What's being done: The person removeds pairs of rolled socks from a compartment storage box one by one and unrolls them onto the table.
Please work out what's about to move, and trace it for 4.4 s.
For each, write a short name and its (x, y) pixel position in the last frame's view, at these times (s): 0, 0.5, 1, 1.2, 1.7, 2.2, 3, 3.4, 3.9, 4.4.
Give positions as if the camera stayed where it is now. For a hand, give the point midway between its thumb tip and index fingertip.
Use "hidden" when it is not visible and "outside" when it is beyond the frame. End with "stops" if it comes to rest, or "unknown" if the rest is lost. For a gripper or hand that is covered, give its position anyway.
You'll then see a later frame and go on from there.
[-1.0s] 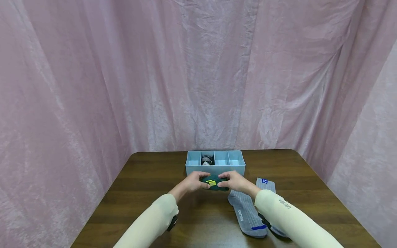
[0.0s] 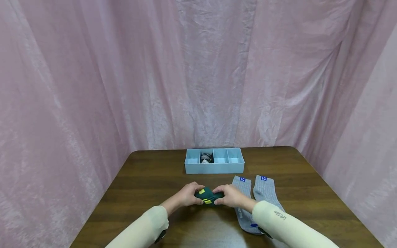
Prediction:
dark green sock: (209, 196) (208, 207) (209, 207) (211, 208) (211, 209) (212, 209) (213, 207) (214, 206) stops
left hand: (203, 194) (201, 193) (198, 202) (199, 210) (202, 212) stops
right hand: (211, 197) (211, 195) (212, 192) (211, 192) (213, 188) (211, 191) (211, 187) (214, 182) (213, 180) (213, 178)

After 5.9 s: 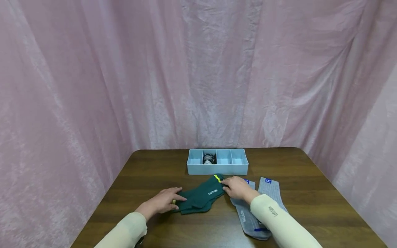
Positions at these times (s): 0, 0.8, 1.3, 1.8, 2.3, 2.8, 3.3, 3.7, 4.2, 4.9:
dark green sock: (202, 195) (199, 192) (199, 194) (201, 198) (201, 195) (202, 197) (206, 198) (202, 200) (200, 201) (200, 205)
left hand: (181, 203) (186, 197) (184, 192) (188, 187) (195, 194) (198, 194) (201, 195) (197, 199) (191, 196) (186, 195)
right hand: (220, 185) (214, 192) (217, 200) (214, 210) (209, 213) (207, 220) (202, 222) (200, 223) (196, 219) (210, 189)

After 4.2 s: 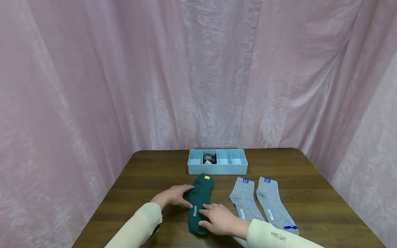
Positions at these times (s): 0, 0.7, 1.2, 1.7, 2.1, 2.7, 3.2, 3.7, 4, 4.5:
dark green sock: (200, 200) (200, 204) (200, 204) (200, 204) (200, 204) (205, 204) (212, 203) (220, 202) stops
right hand: (197, 217) (210, 188) (207, 193) (207, 194) (206, 194) (211, 194) (219, 193) (228, 192) (219, 190) (213, 203)

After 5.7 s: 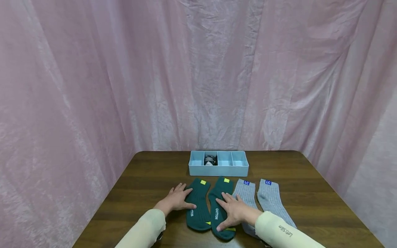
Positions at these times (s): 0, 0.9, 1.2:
left hand: (192, 197) (195, 189) (197, 178)
right hand: (214, 212) (219, 192) (226, 176)

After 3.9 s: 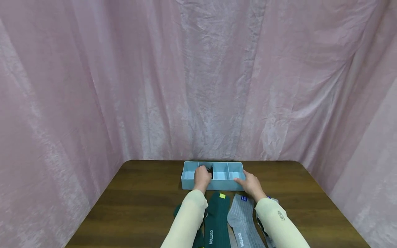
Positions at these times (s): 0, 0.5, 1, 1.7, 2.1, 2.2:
left hand: (207, 173) (208, 176) (209, 176) (208, 176) (207, 166) (206, 162)

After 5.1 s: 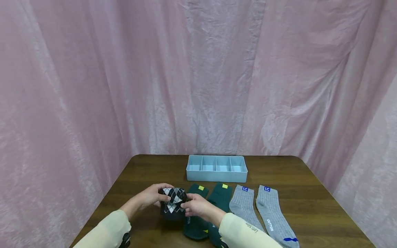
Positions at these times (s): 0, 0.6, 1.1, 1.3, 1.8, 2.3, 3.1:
black argyle sock pair: (173, 200) (166, 215) (165, 213) (166, 213) (166, 213) (167, 211) (167, 209)
left hand: (172, 193) (164, 206) (163, 205) (163, 203) (163, 204) (164, 197) (164, 193)
right hand: (179, 200) (176, 212) (165, 236) (165, 239) (165, 240) (164, 240) (164, 229)

